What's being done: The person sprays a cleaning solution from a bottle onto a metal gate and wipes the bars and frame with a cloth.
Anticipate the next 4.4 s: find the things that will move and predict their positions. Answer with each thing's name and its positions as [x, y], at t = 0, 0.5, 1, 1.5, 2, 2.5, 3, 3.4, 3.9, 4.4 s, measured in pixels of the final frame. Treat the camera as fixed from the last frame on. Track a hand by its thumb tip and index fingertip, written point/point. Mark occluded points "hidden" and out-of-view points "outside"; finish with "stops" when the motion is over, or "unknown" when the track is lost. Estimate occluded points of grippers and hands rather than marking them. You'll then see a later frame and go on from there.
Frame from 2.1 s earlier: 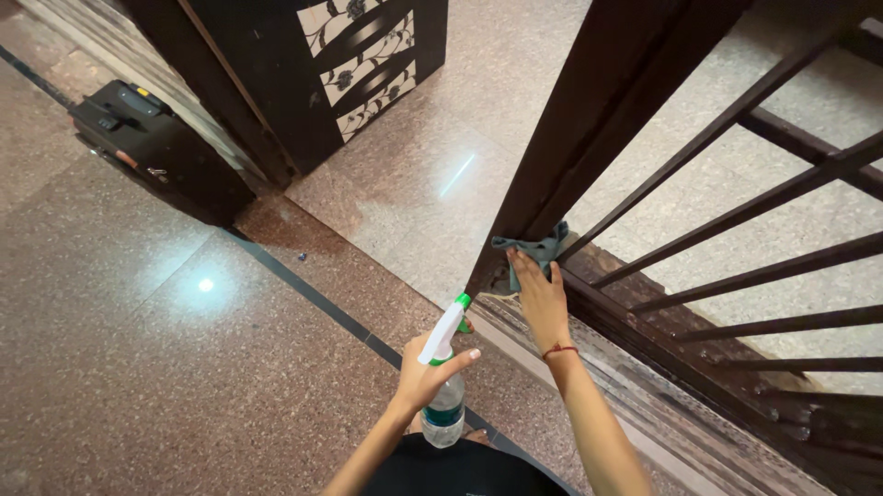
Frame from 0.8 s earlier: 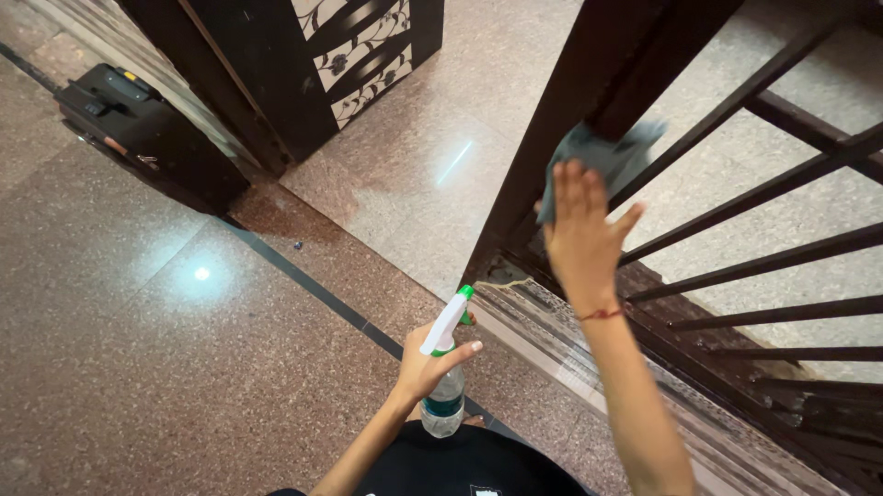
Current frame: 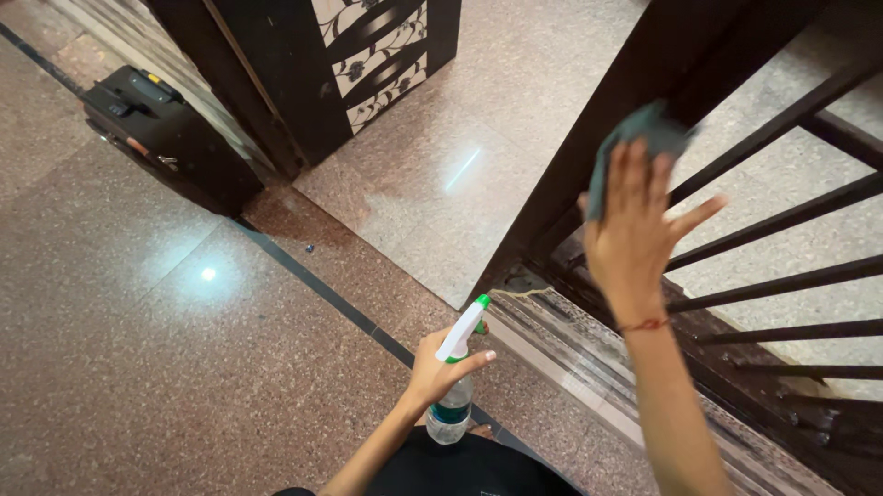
clear spray bottle with white and green trigger: [451, 382] [451, 375] [450, 373] [444, 377] [444, 376] [434, 380] [451, 388] [463, 372] [426, 348] [459, 356]
blue-grey cleaning cloth: [635, 152] [676, 83] [599, 177] [726, 43] [545, 240] [567, 218] [740, 27] [597, 135] [512, 236] [550, 387]
left hand: [491, 358]/[482, 331] [490, 353]/[481, 325] [490, 350]/[481, 325] [478, 351]/[467, 331] [475, 350]/[467, 326] [465, 355]/[458, 330] [485, 369]/[476, 345] [494, 352]/[488, 325] [452, 347]/[448, 321] [490, 348]/[485, 327]
right hand: [580, 195]/[624, 148] [572, 133]/[621, 72] [541, 204]/[552, 159] [606, 77]/outside [513, 262]/[507, 224] [532, 235]/[542, 209] [591, 70]/outside [546, 155]/[550, 120] [495, 248]/[485, 218] [585, 374]/[571, 359]

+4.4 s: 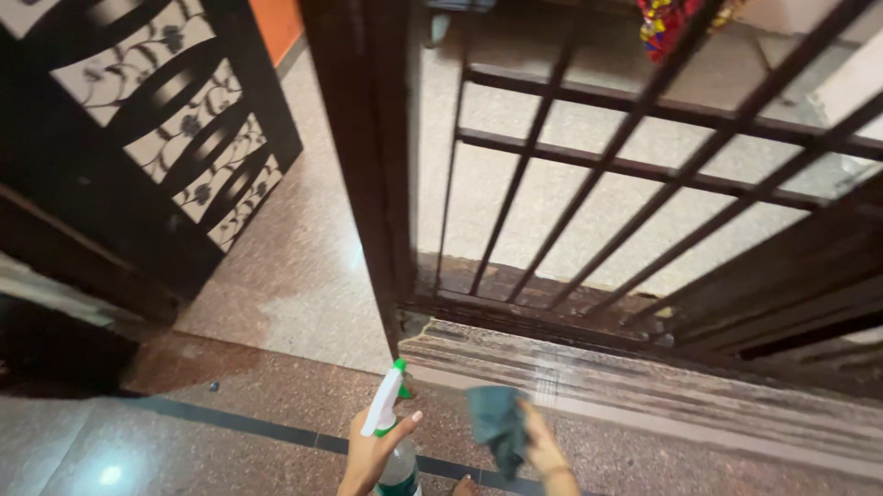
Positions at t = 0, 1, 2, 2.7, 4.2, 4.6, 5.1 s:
clear spray bottle with white and green trigger: [392, 441] [645, 340] [530, 392] [494, 421] [494, 428] stops
blue-grey cleaning cloth: [497, 424] outside [845, 188] [822, 231] [834, 218] [839, 192] [834, 202]
left hand: [417, 418]/[407, 399] [721, 339]/[692, 312] [575, 384]/[569, 345] [525, 401]/[520, 369] [525, 408]/[520, 377] [518, 408]/[513, 378] [525, 412]/[519, 379]
right hand: [520, 396]/[504, 388] outside [800, 191]/[801, 181] [733, 238]/[799, 201] [726, 225]/[803, 179] [791, 253]/[802, 241] [741, 210]/[788, 168]

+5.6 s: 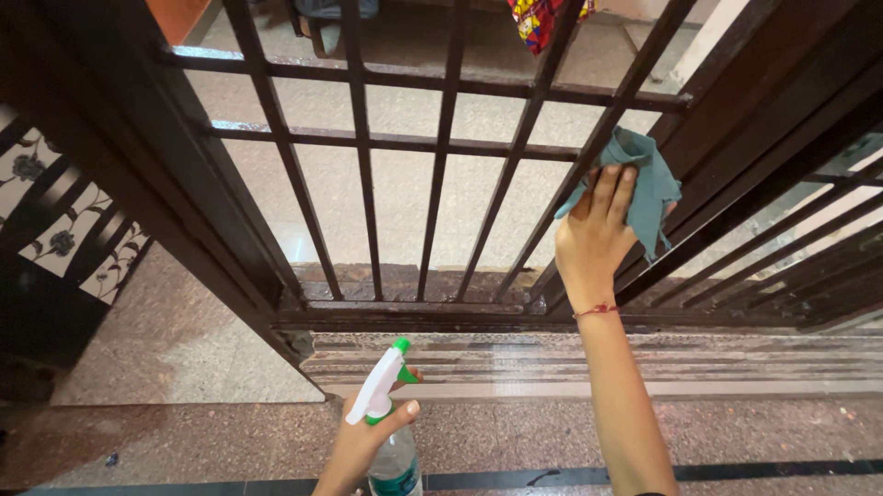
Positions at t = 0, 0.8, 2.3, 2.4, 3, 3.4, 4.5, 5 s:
clear spray bottle with white and green trigger: [389, 430] [386, 431] [378, 432] [381, 436] stops
blue-grey cleaning cloth: [628, 183] [645, 143] [612, 180] [566, 161] [577, 139] [570, 165] [568, 148] [508, 222]
left hand: [416, 407]/[414, 377] [414, 407]/[412, 377] [406, 408]/[404, 379] [410, 408]/[403, 381] [411, 411]/[406, 383] [398, 409]/[394, 381] [407, 409]/[402, 382] [406, 411]/[401, 384]
right hand: [583, 202]/[595, 170] [596, 180]/[615, 176] [526, 217]/[581, 169] [490, 190]/[549, 125] [521, 135]/[541, 168] [514, 191]/[565, 139] [537, 145]/[548, 152] [506, 248]/[509, 224]

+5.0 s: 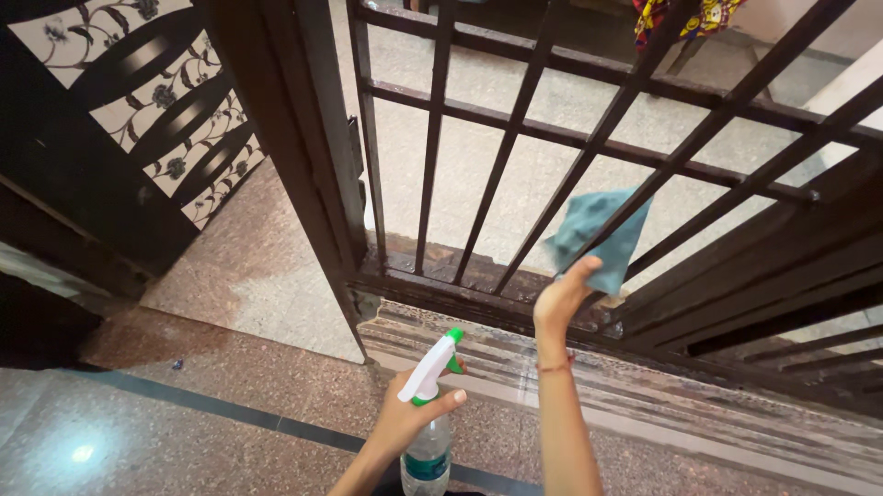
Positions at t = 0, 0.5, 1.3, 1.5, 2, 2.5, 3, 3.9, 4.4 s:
clear spray bottle with white and green trigger: [428, 417] [420, 417] [396, 410] [386, 408] [377, 406] [381, 405] stops
blue-grey cleaning cloth: [600, 237] [638, 163] [631, 164] [627, 175] [644, 161] [640, 172] [694, 262] [579, 149] [551, 210]
left hand: [461, 397]/[459, 371] [451, 396]/[450, 368] [427, 388]/[428, 363] [417, 388]/[419, 364] [405, 386]/[408, 361] [412, 387]/[414, 362] stops
right hand: [595, 264]/[599, 239] [550, 167]/[633, 130] [579, 155]/[593, 144] [562, 182]/[618, 142] [581, 159]/[611, 143] [583, 182]/[622, 151] [652, 297]/[679, 252] [523, 127]/[546, 155] [491, 219]/[549, 187]

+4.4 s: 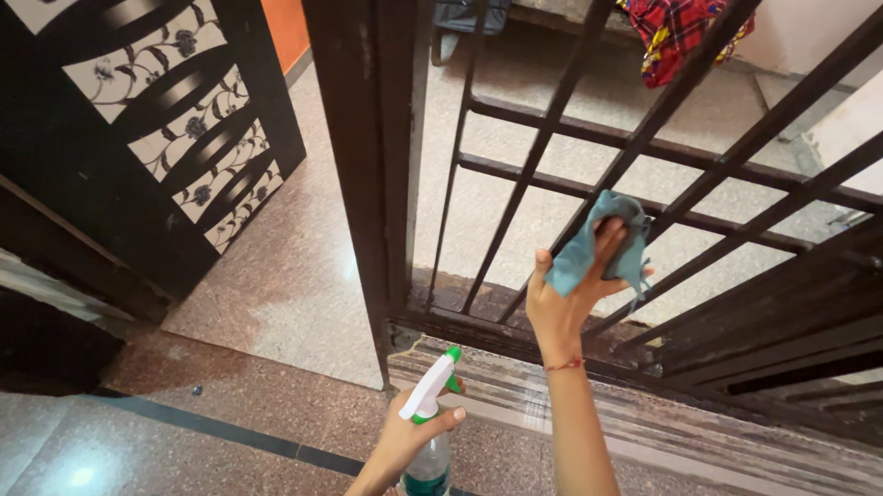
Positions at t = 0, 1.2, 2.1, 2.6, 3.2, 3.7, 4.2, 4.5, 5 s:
blue-grey cleaning cloth: [604, 242] [642, 210] [579, 186] [583, 176] [567, 197] [582, 179] [588, 171] [574, 169] [638, 258]
right hand: [542, 250]/[602, 220] [599, 193]/[628, 173] [489, 194]/[549, 162] [507, 147]/[539, 191] [499, 212]/[548, 176] [498, 188]/[551, 158] [527, 144]/[545, 172] [518, 190]/[556, 151] [621, 299]/[629, 264]

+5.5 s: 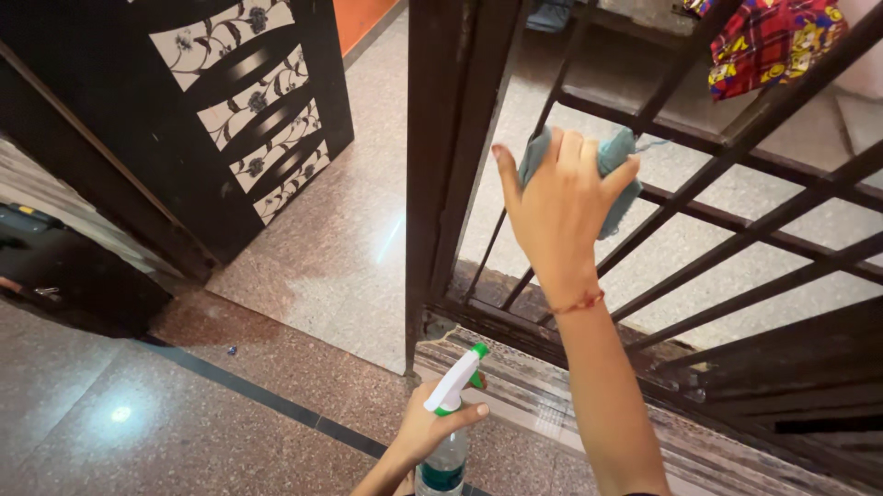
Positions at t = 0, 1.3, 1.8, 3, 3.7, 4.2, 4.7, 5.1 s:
clear spray bottle with white and green trigger: [446, 424] [447, 398] [459, 339] [474, 308] [430, 406] [430, 410] stops
blue-grey cleaning cloth: [582, 172] [586, 162] [551, 221] [610, 115] [592, 131] [610, 123] [593, 120] [569, 193]
left hand: [483, 409]/[479, 384] [483, 381]/[482, 355] [478, 314]/[489, 280] [512, 291]/[509, 256] [449, 373]/[448, 337] [452, 385]/[455, 358] [449, 390]/[448, 363] [443, 385]/[441, 360]
right hand: [500, 146]/[549, 144] [509, 143]/[545, 147] [538, 251]/[533, 208] [558, 117]/[571, 83] [541, 162]/[565, 108] [561, 124]/[571, 92] [549, 145]/[560, 69] [547, 234]/[543, 170]

